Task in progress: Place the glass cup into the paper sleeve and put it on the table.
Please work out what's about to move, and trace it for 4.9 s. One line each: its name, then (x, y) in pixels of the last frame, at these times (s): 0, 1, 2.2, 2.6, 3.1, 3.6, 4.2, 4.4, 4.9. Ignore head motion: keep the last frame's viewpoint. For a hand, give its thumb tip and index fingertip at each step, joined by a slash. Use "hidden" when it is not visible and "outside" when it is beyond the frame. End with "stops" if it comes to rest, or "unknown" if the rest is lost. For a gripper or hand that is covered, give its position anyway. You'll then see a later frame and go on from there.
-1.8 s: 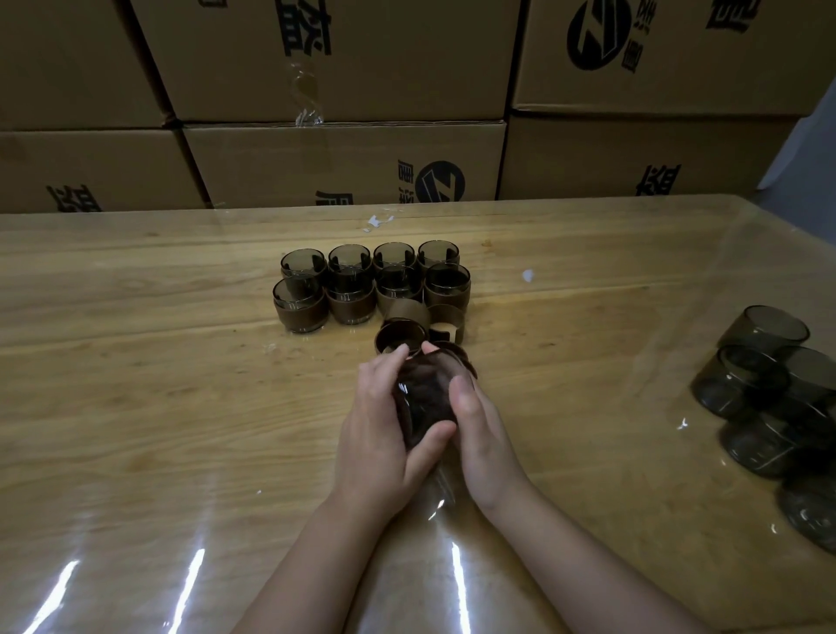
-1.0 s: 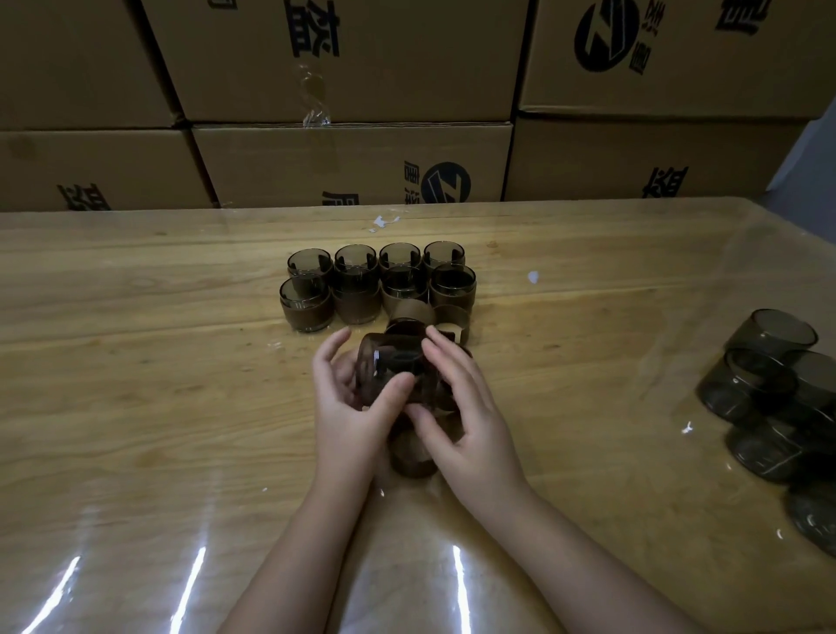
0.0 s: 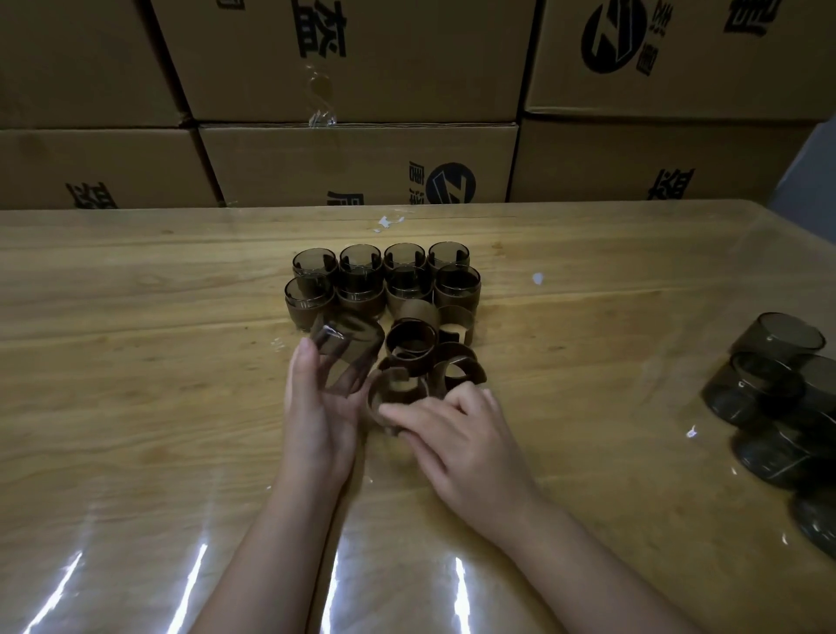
smoky glass cup: (344, 352) (407, 377) (418, 393) (425, 393) (432, 396) (427, 389) (431, 386) (434, 385) (423, 389)
brown paper sleeve: (398, 399) (423, 387) (441, 396) (446, 393) (442, 397) (427, 396) (431, 391) (434, 390) (430, 395)
left hand: (311, 338)/(338, 325) (413, 394)/(405, 338) (455, 394)/(416, 348) (462, 404)/(426, 347) (470, 409)/(441, 360) (400, 364)/(432, 340) (408, 360)/(432, 335) (405, 359)/(432, 334) (368, 358)/(389, 329)
right hand: (406, 425)/(385, 397) (444, 402)/(417, 397) (493, 372)/(457, 344) (494, 370)/(458, 368) (487, 370)/(452, 379) (453, 384)/(447, 335) (463, 369)/(449, 327) (467, 375)/(449, 325) (428, 399)/(431, 334)

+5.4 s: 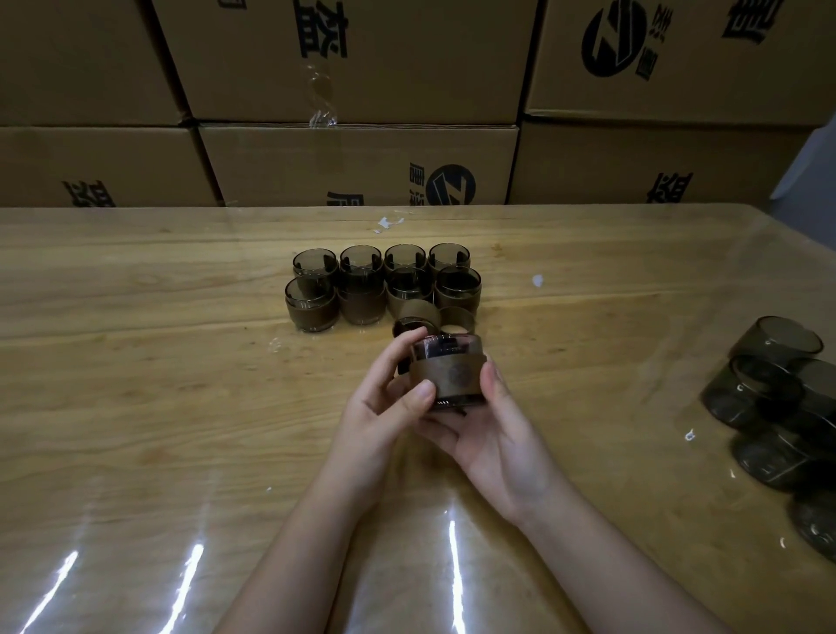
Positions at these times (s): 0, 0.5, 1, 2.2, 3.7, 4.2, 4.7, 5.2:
smoky glass cup: (448, 371) (453, 375) (449, 367) (455, 359) (310, 353) (314, 341) stops
brown paper sleeve: (448, 375) (453, 375) (448, 364) (455, 361) (309, 364) (314, 351) stops
left hand: (435, 388)/(432, 331) (438, 385)/(434, 338) (419, 378)/(411, 335) (438, 386)/(418, 342) (334, 351)/(276, 337) (333, 344)/(287, 317) (328, 344)/(294, 314) (321, 353)/(270, 316)
right hand: (471, 362)/(437, 335) (475, 360)/(446, 338) (451, 381)/(460, 331) (475, 362)/(466, 326) (510, 371)/(494, 358) (502, 372)/(487, 364) stops

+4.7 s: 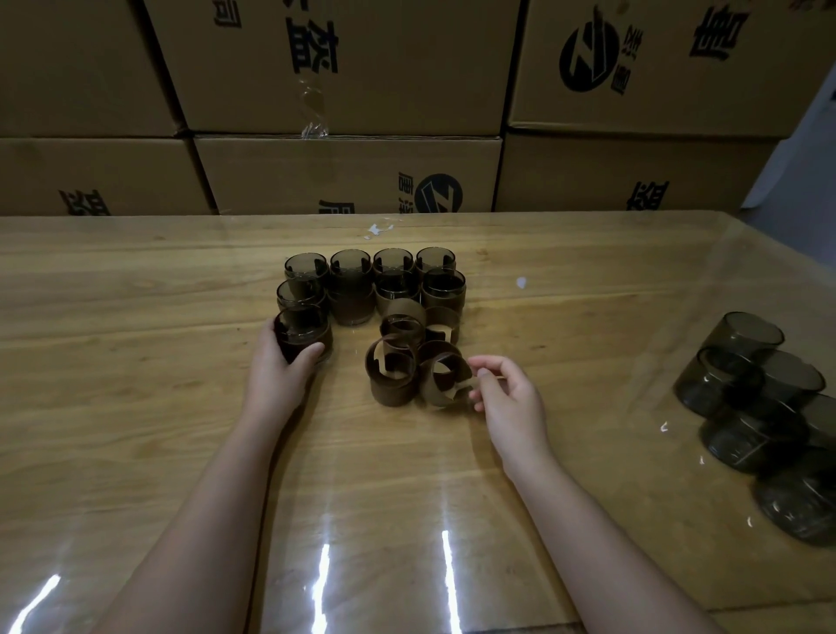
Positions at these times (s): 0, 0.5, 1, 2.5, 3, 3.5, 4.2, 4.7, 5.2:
smoky glass cup: (716, 382) (716, 382) (716, 382) (692, 367) (459, 334) (412, 370) (390, 354) (420, 368) (380, 350)
left hand: (318, 342)/(285, 314) (311, 352)/(261, 316) (320, 400)/(311, 369) (353, 427)/(369, 421) (395, 377)/(400, 361) (411, 405)/(405, 359) (403, 385)/(383, 351) (430, 413)/(394, 347) (386, 384)/(360, 342)
right hand: (480, 368)/(467, 359) (482, 369)/(469, 362) (482, 375)/(466, 372) (631, 376)/(645, 387) (509, 348)/(478, 343) (481, 363)/(434, 386) (436, 384)/(426, 340) (450, 375)/(439, 329) (432, 390)/(417, 347)

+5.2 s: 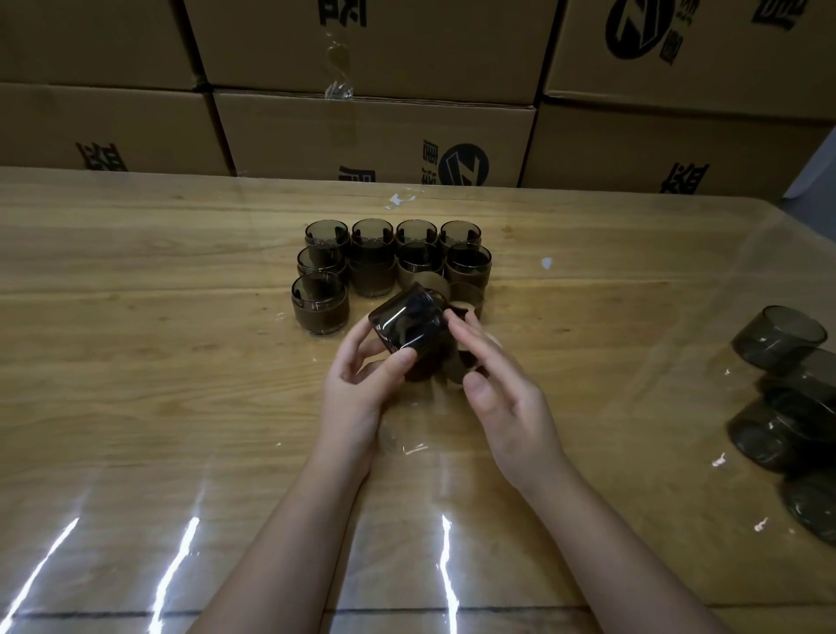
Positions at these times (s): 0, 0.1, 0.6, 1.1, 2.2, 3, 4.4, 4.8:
smoky glass cup: (410, 323) (414, 324) (437, 337) (409, 321) (441, 340) (433, 340) (402, 375) (433, 382)
left hand: (411, 358)/(384, 314) (430, 362)/(386, 312) (428, 373)/(419, 320) (419, 364)/(384, 308) (441, 382)/(411, 312) (453, 374)/(408, 308) (382, 329)/(421, 334) (428, 359)/(435, 337)
right hand: (461, 367)/(446, 323) (462, 366)/(449, 320) (485, 353)/(466, 307) (469, 365)/(447, 322) (455, 375)/(440, 367) (450, 382)/(435, 367) (422, 412)/(410, 395) (424, 398)/(415, 393)

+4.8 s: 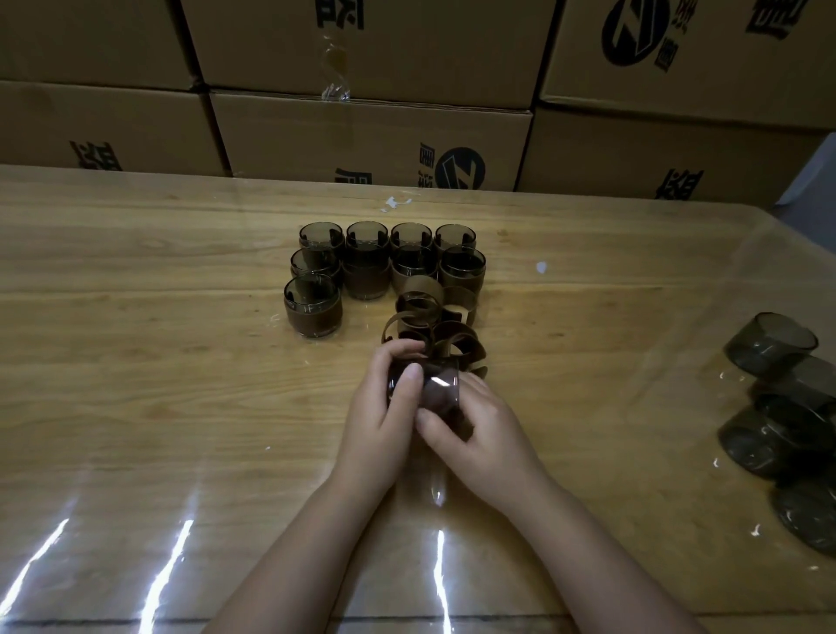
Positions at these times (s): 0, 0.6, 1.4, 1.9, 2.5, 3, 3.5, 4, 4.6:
smoky glass cup: (423, 387) (419, 390) (420, 395) (439, 399) (378, 356) (405, 356) (432, 381) stops
brown paper sleeve: (461, 356) (461, 356) (461, 356) (461, 356) (459, 360) (474, 331) (463, 387) (448, 382) (447, 378)
left hand: (418, 363)/(426, 341) (403, 355)/(418, 351) (419, 370)/(429, 371) (474, 415)/(439, 342) (350, 326)/(371, 324) (397, 339)/(415, 324) (453, 394)/(440, 343) (444, 385)/(438, 342) (441, 382)/(426, 336)
right hand: (414, 403)/(405, 398) (409, 394)/(400, 388) (435, 378)/(416, 369) (469, 350)/(406, 375) (466, 364)/(461, 354) (510, 334)/(484, 352) (479, 364)/(483, 384) (478, 363)/(481, 342) (487, 350)/(447, 377)

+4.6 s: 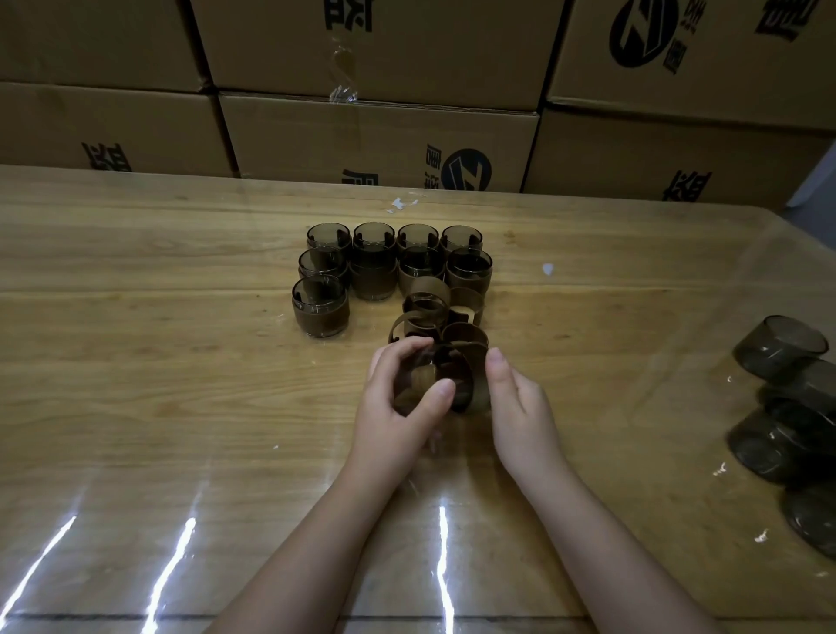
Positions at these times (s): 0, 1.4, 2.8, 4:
smoky glass cup: (435, 379) (455, 375) (443, 349) (440, 353)
brown paper sleeve: (456, 379) (454, 381) (443, 351) (440, 353)
left hand: (449, 383)/(434, 337) (424, 355)/(449, 334) (425, 367)/(420, 314) (428, 354)/(413, 313)
right hand: (495, 351)/(454, 378) (481, 358)/(455, 334) (459, 385)/(475, 323) (445, 385)/(471, 319)

